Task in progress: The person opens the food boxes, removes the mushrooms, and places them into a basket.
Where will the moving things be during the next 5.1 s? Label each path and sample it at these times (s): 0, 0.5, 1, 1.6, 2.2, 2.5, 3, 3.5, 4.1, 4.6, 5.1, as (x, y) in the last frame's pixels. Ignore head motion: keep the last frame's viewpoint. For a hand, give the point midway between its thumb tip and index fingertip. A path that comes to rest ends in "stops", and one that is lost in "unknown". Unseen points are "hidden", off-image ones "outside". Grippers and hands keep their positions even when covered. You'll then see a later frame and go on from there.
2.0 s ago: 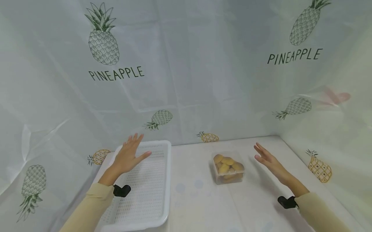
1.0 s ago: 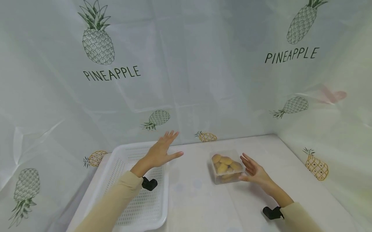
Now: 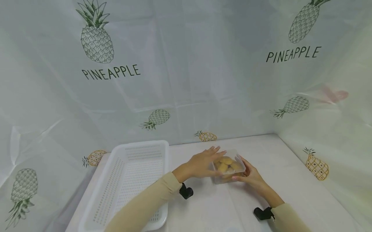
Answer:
left hand: (227, 165) (237, 171) (242, 173) (240, 175) (242, 172) (243, 172) (243, 173) (240, 166) (242, 172) (238, 162) (236, 157)

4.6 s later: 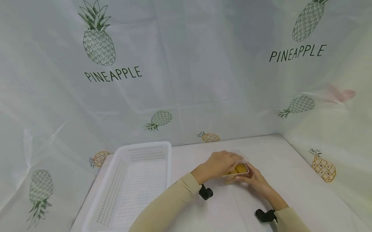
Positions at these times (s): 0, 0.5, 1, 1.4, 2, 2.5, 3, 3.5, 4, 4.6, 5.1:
left hand: (241, 164) (239, 158) (234, 147) (219, 136) (213, 134) (210, 137) (210, 142) (210, 147) (210, 145) (210, 145) (209, 140)

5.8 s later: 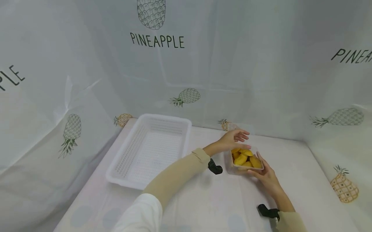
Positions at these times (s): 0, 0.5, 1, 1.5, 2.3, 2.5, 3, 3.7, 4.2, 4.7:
bright yellow mushroom: (242, 157) (242, 157) (243, 158) (244, 158) (249, 152) (248, 151) (240, 141) (215, 132) (193, 130) (176, 134)
left hand: (253, 142) (255, 152) (255, 157) (255, 157) (259, 149) (258, 147) (248, 136) (221, 127) (196, 124) (178, 128)

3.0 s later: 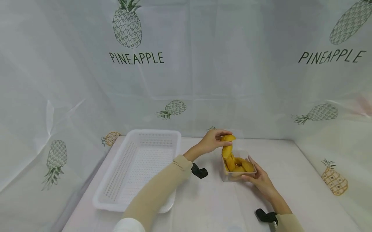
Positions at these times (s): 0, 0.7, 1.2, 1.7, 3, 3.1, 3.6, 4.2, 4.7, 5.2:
bright yellow mushroom: (228, 146) (202, 140) (180, 140) (164, 145) (158, 158) stops
left hand: (235, 140) (207, 134) (183, 133) (166, 140) (168, 139) (171, 138) (187, 136) (215, 141) (242, 154) (253, 163)

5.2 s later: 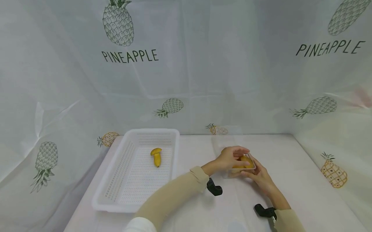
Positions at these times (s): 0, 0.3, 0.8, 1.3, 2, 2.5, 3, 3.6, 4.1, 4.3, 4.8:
yellow mushroom with broad brownish cap: (245, 163) (245, 161) (246, 161) (246, 159) (230, 148) (188, 136) (162, 139) (149, 150) (159, 170) stops
left hand: (252, 160) (254, 162) (253, 163) (255, 160) (238, 143) (193, 129) (166, 132) (151, 143) (151, 150) (155, 147) (176, 137)

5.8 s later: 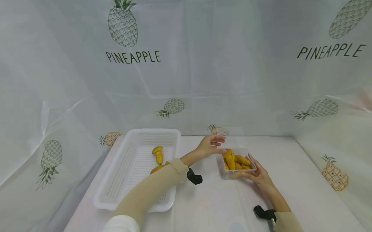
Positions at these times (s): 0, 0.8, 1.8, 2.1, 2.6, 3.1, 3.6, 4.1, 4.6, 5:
long golden yellow mushroom: (230, 159) (230, 159) (230, 160) (231, 160) (232, 160) (231, 159) (230, 155) (217, 147) (186, 138) (170, 139)
left hand: (227, 146) (236, 151) (237, 154) (237, 156) (237, 158) (238, 156) (234, 148) (218, 141) (186, 134) (167, 137)

